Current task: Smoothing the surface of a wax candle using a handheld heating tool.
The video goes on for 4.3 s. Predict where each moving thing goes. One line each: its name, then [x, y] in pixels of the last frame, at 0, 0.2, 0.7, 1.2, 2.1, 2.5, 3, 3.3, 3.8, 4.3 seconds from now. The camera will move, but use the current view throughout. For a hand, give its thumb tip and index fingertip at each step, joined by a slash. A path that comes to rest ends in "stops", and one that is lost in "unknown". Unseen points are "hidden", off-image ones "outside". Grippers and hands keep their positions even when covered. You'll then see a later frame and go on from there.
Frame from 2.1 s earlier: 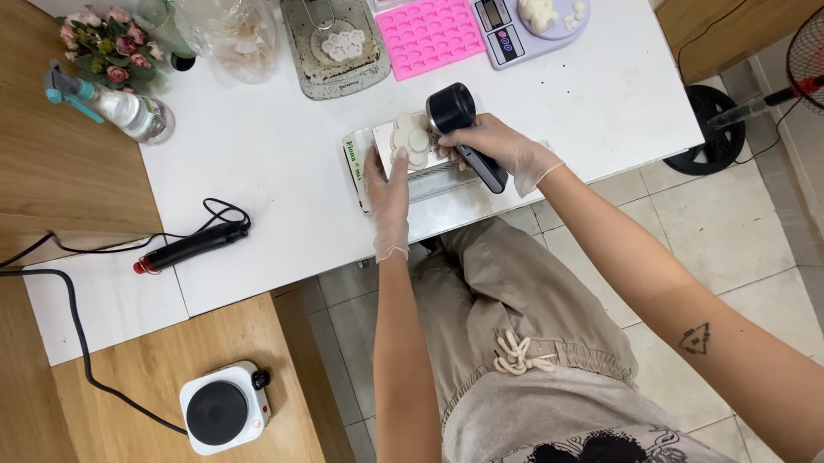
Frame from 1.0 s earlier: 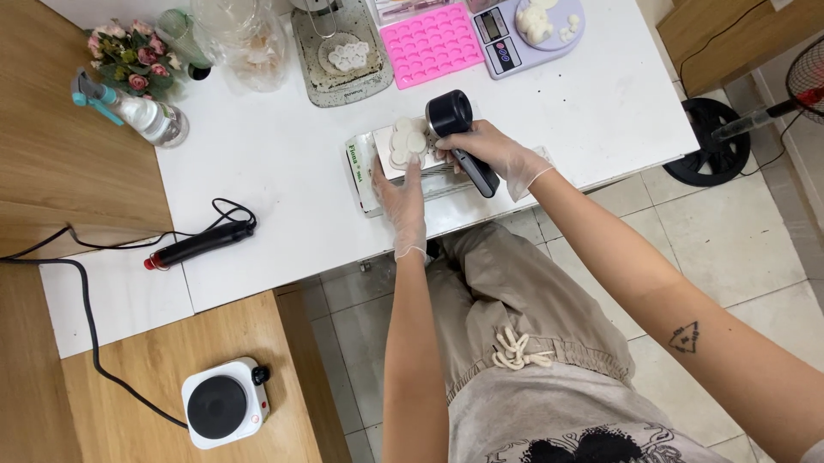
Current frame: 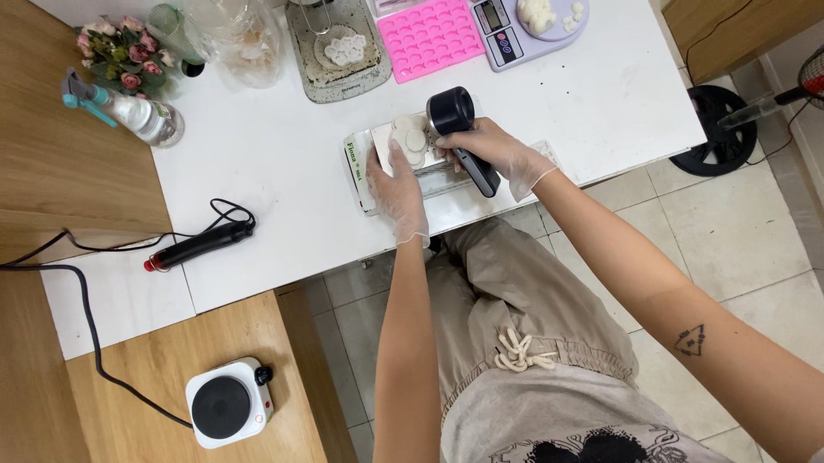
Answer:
left hand: [396, 145]/[375, 147] [398, 123]/[360, 134] [425, 122]/[382, 117] [413, 123]/[379, 121] [425, 135]/[372, 116] [426, 138]/[371, 116] [419, 140]/[372, 117] [396, 134]/[367, 125] [392, 141]/[363, 126] [337, 155]/[347, 145]

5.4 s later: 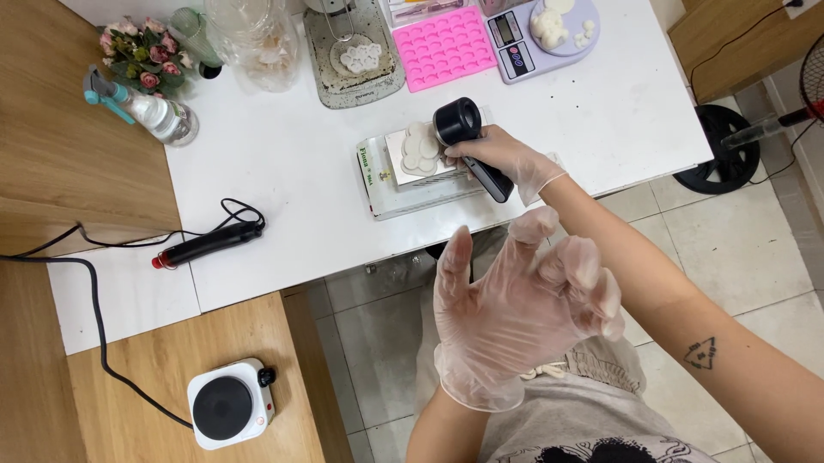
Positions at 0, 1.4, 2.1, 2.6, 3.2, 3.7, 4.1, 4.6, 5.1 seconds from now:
dark handheld fan-like tool with round head: [466, 140] [506, 173] [506, 184] [510, 185] [511, 188] [509, 190] [509, 190] [522, 189] [517, 197]
left hand: [470, 231]/[547, 217] [462, 184]/[450, 154] [463, 187]/[460, 164] [466, 191]/[459, 167] [471, 193]/[464, 173] [468, 198]/[469, 167] [471, 197]/[459, 166] [465, 199]/[445, 167] [476, 202]/[456, 169]
right hand: [451, 152]/[448, 157] [468, 183]/[473, 171] [468, 191]/[469, 185] [470, 193]/[469, 183] [474, 195]/[475, 186] [473, 199]/[474, 191] [476, 199]/[479, 192] [480, 201]/[481, 186] [480, 211]/[481, 195]

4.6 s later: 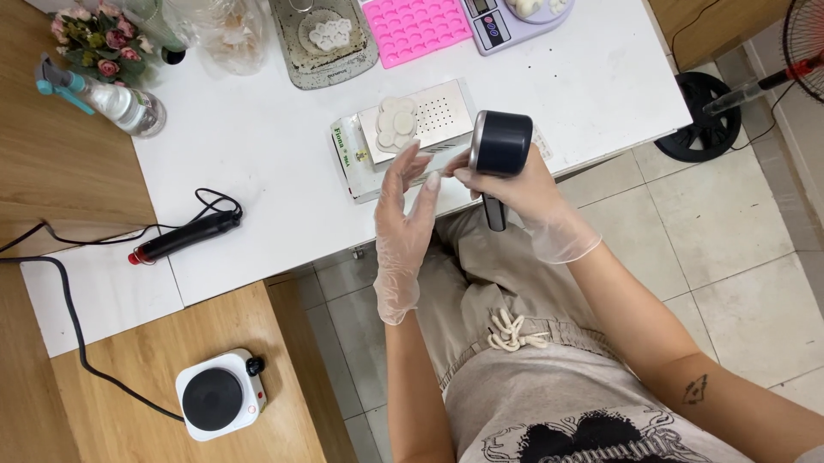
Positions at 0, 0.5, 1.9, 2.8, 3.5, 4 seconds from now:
dark handheld fan-like tool with round head: [497, 162] [493, 171] [494, 175] [469, 156] [462, 153] [463, 125]
left hand: [439, 174]/[417, 141] [449, 177]/[429, 144] [454, 190]/[427, 145] [418, 183]/[406, 155] [377, 179]/[410, 152] [420, 186]/[406, 158]
right hand: [455, 176]/[456, 160] [456, 187]/[456, 170] [459, 190]/[461, 178] [446, 191]/[454, 154] [446, 177]/[454, 163] [447, 147]/[453, 138]

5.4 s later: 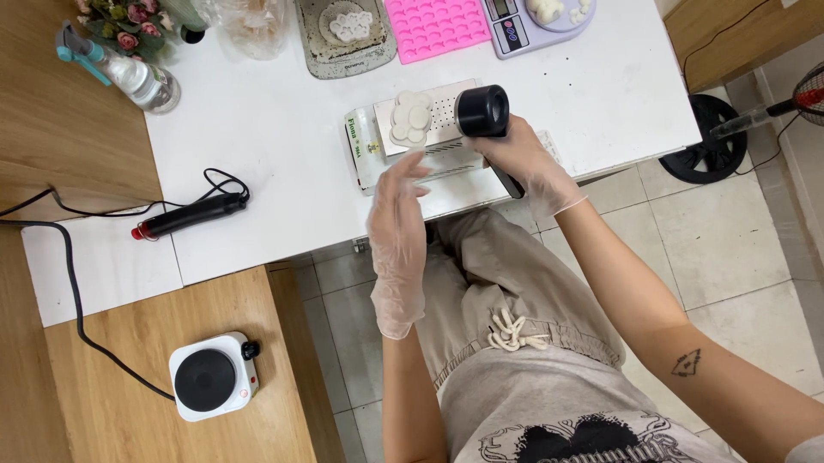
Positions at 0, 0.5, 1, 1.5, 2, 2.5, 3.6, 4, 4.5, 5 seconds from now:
dark handheld fan-like tool with round head: [489, 127] [473, 117] [449, 93] [444, 102] [442, 105] [445, 105] [450, 106] [452, 98] [452, 104] [451, 113]
left hand: [409, 182]/[423, 150] [375, 190]/[383, 170] [438, 144]/[389, 109] [433, 130]/[388, 97] [428, 127]/[381, 98] [427, 130]/[383, 100] [431, 129]/[385, 99] stops
right hand: [470, 147]/[474, 142] [449, 130]/[460, 122] [425, 119]/[438, 107] [431, 125]/[437, 109] [426, 129]/[433, 117] [426, 126]/[435, 117] [430, 129]/[441, 120] [430, 123]/[441, 119] [432, 128]/[441, 120] [437, 138]/[439, 124]

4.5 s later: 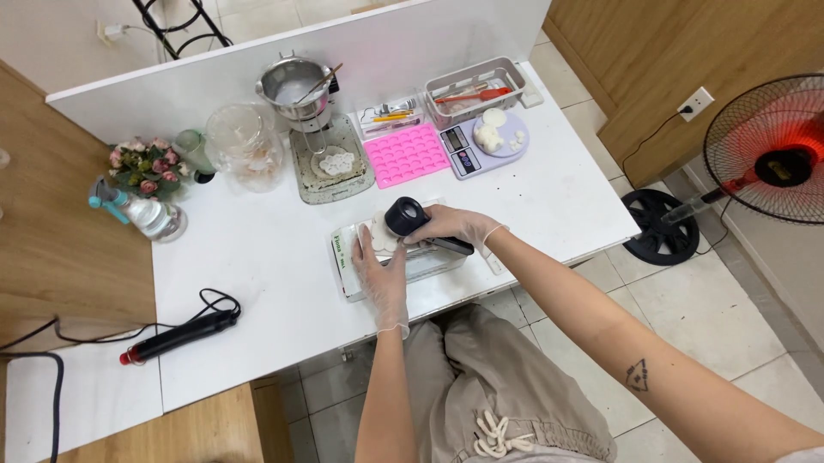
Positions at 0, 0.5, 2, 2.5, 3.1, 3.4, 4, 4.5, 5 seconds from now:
dark handheld fan-like tool with round head: [418, 224] [420, 230] [419, 234] [420, 231] [419, 223] [421, 223] [421, 233] [441, 230] [483, 256]
left hand: [406, 245]/[366, 225] [407, 247]/[366, 227] [407, 248]/[370, 228] [407, 247]/[368, 227] [409, 245]/[370, 228] [409, 245]/[371, 228] [407, 245]/[369, 229] [400, 260]/[363, 250] [481, 282]/[473, 280]
right hand: [403, 245]/[411, 237] [409, 252]/[412, 240] [402, 255]/[409, 239] [405, 250]/[409, 239] [402, 242]/[410, 237] [402, 241]/[413, 236] [407, 252]/[414, 240] [430, 234]/[414, 234] [494, 259]/[433, 246]

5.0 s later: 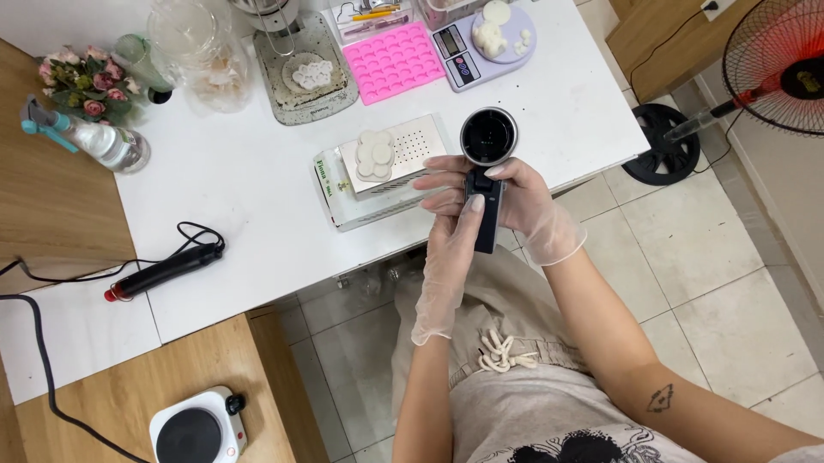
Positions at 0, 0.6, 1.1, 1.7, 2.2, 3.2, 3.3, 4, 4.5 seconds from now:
dark handheld fan-like tool with round head: [485, 172] [500, 170] [449, 174] [429, 169] [439, 163] [443, 168] stops
left hand: [482, 202]/[472, 200] [463, 190]/[454, 187] [421, 206]/[476, 239] [440, 182]/[419, 185] [413, 190]/[396, 183] [407, 190]/[423, 181] [407, 190]/[424, 182] [412, 193]/[426, 184] [413, 193]/[428, 187]
right hand: [499, 175]/[429, 160] [501, 200]/[446, 153] [422, 196]/[427, 194] [440, 189]/[427, 173] [447, 178]/[433, 165] [444, 200]/[445, 175] [451, 193]/[449, 174] [449, 197]/[447, 172] [443, 199]/[443, 172]

